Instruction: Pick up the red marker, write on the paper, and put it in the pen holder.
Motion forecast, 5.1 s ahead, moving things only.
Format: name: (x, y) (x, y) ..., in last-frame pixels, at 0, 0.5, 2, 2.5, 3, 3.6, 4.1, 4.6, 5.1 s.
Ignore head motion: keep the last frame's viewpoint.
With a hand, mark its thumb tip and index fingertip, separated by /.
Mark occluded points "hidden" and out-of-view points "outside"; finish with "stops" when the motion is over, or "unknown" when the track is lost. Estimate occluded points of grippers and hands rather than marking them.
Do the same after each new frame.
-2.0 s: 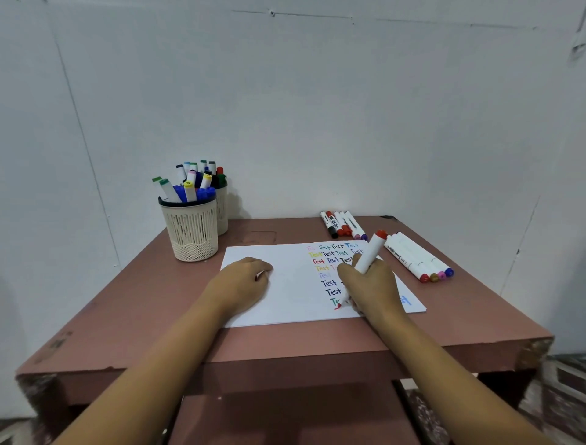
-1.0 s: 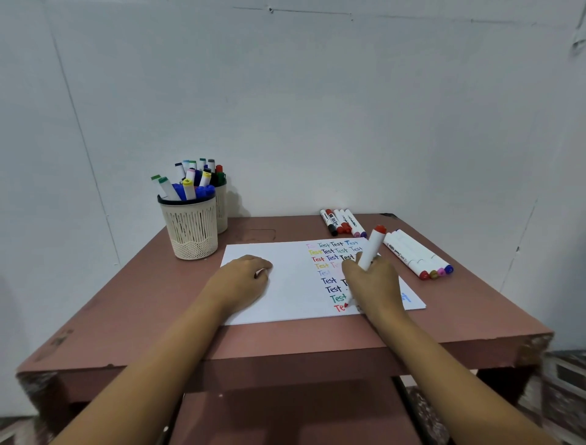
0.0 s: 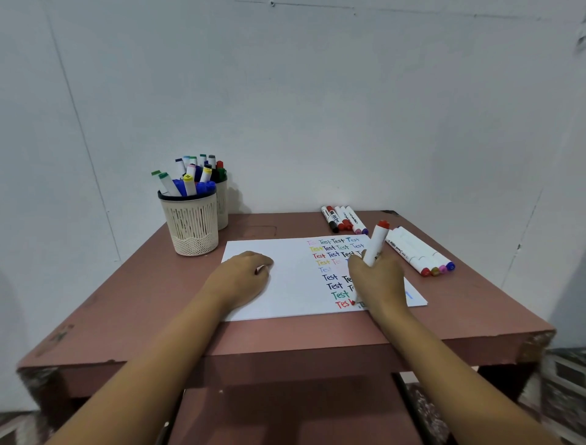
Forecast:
white marker with red cap: (371, 255) (378, 254) (329, 211) (321, 214) (324, 215) (308, 212) (254, 202) (193, 142) (182, 157)
left hand: (263, 263)/(274, 257) (260, 267)/(264, 263) (293, 239)/(289, 232) (290, 209)/(287, 242) (295, 217)/(283, 239) (286, 214)/(290, 225) (252, 182)/(245, 179) (188, 115)/(176, 102) (187, 138)/(177, 123)
right hand: (356, 258)/(366, 271) (363, 257)/(370, 268) (309, 212)/(310, 221) (307, 198)/(312, 222) (306, 211)/(316, 222) (303, 194)/(304, 215) (288, 250)/(295, 235) (287, 252)/(294, 240) (287, 252)/(293, 241)

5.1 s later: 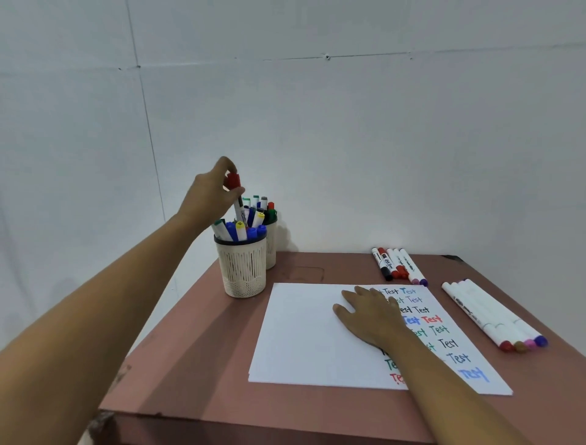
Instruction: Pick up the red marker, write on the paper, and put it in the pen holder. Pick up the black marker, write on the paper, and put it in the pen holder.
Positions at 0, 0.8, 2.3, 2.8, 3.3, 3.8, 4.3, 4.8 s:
white marker with black cap: (381, 264) (381, 264) (331, 251) (348, 262) (358, 270) (384, 251) (371, 263) (369, 264)
left hand: (243, 187)/(235, 173) (318, 231)/(316, 233) (324, 263)/(325, 283) (336, 276)/(332, 281) (348, 281)/(338, 291) (306, 289)/(308, 289) stops
right hand: (336, 302)/(342, 288) (343, 295)/(343, 290) (350, 265)/(355, 280) (352, 249)/(347, 275) (356, 257)/(357, 275) (369, 254)/(372, 252) (353, 275)/(356, 275) (353, 276)/(355, 274)

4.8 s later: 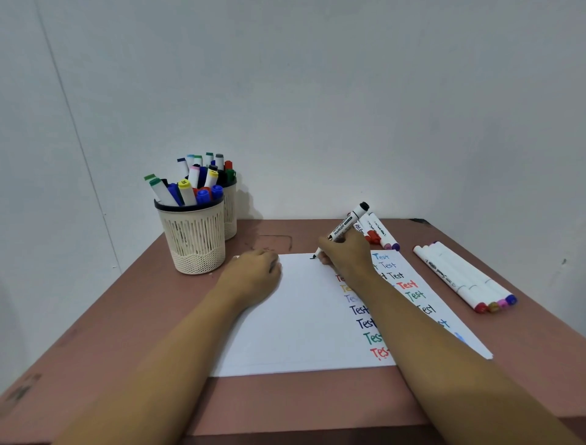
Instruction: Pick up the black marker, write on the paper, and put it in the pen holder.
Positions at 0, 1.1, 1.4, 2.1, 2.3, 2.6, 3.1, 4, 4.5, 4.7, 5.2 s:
white marker with black cap: (342, 229) (349, 226) (346, 227) (348, 225) (351, 225) (358, 224) (358, 220) (321, 224) (325, 225) (325, 223) (266, 211)
left hand: (277, 260)/(275, 260) (276, 260)/(276, 260) (276, 259)/(276, 260) (276, 260)/(275, 260) (276, 260)/(275, 260) (277, 261)/(274, 259) (258, 260)/(258, 258) (297, 249)/(291, 243) (290, 235)/(300, 255) (293, 234)/(301, 249) (260, 189)/(252, 181)
right hand: (325, 243)/(327, 241) (327, 240)/(334, 243) (325, 240)/(332, 240) (328, 237)/(339, 239) (328, 238)/(334, 243) (336, 235)/(338, 234) (335, 233)/(333, 235) (304, 224)/(303, 239) (300, 225)/(296, 233) (301, 223)/(297, 231) (315, 255)/(317, 253)

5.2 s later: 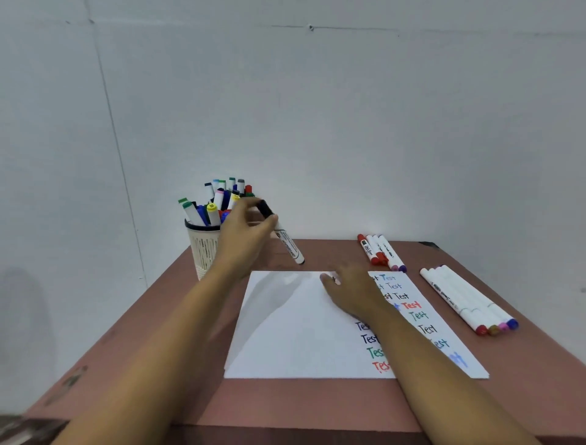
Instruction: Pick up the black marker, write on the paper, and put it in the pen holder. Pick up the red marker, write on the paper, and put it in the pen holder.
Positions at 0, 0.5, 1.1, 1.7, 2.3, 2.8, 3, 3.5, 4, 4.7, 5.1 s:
white marker with black cap: (281, 232) (210, 165) hidden hidden hidden hidden hidden hidden hidden hidden hidden
white marker with red cap: (368, 249) (368, 249) (368, 249) (368, 249) (363, 243) (358, 235) (334, 248) (335, 261) (335, 257) (337, 265) (336, 257)
left hand: (277, 213)/(270, 205) (209, 137)/(198, 114) (217, 166)/(221, 175) (296, 276)/(299, 275) (296, 275)/(301, 276) (295, 268)/(298, 263) (307, 266)/(304, 241) (315, 269)/(313, 268) (325, 263)/(326, 269) (319, 270)/(315, 275) (330, 265)/(336, 269)
right hand: (325, 273)/(327, 271) (322, 276)/(326, 278) (322, 276)/(324, 278) (358, 257)/(356, 265) (375, 254)/(376, 246) (367, 229)/(373, 234) (354, 233)/(355, 238) (322, 248)/(325, 263) (328, 244)/(331, 256) (333, 248)/(332, 265) (333, 238)/(337, 259)

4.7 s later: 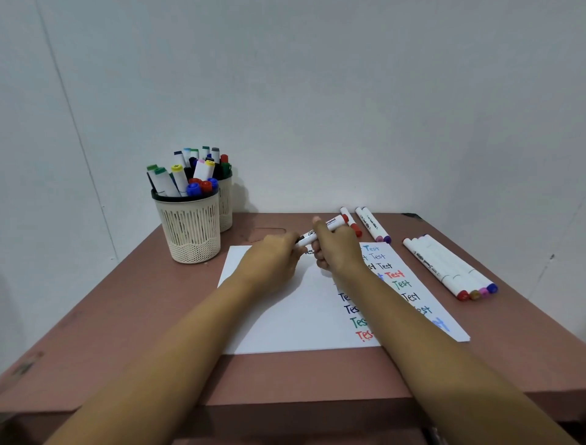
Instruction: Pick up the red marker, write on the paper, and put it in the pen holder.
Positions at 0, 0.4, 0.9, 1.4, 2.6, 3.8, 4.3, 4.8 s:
white marker with red cap: (319, 233) (317, 224) (347, 217) (331, 225) (333, 225) (341, 224) (338, 224) (354, 222)
left hand: (301, 242)/(296, 247) (312, 236)/(318, 239) (260, 248)/(267, 248) (263, 252)/(270, 249) (263, 253)/(270, 249) (264, 253)/(271, 248) (263, 253)/(271, 248) (251, 244)/(257, 248)
right hand: (315, 218)/(314, 236) (315, 207)/(319, 229) (342, 206)/(337, 213) (316, 238)/(322, 236) (316, 239)/(323, 240) (323, 234)/(328, 225) (321, 236)/(327, 239) (335, 230)/(339, 218)

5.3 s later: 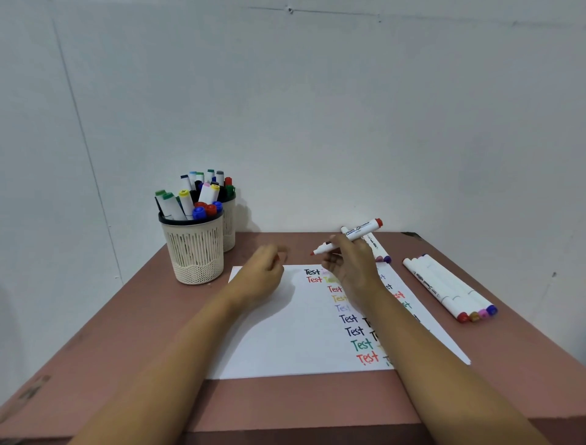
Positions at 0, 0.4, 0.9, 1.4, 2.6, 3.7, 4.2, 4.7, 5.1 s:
white marker with red cap: (348, 237) (331, 240) (329, 243) (335, 246) (244, 176) hidden hidden hidden hidden
white marker with red cap: (350, 241) (350, 241) (350, 241) (350, 241) (350, 241) (350, 241) (350, 241) (338, 231) (297, 229)
left hand: (279, 258)/(291, 251) (296, 269)/(290, 256) (303, 253)/(304, 247) (303, 245)/(306, 266) (243, 150)/(233, 128) (204, 136)/(214, 143) (280, 275)/(284, 275) (282, 272)/(285, 271) (286, 251)/(289, 268)
right hand: (330, 240)/(328, 242) (317, 240)/(318, 242) (332, 222)/(323, 252) (328, 236)/(323, 256) (301, 276)/(307, 270) (308, 269)/(307, 278) (348, 250)/(341, 251) (352, 250)/(338, 227) (309, 242)/(306, 254)

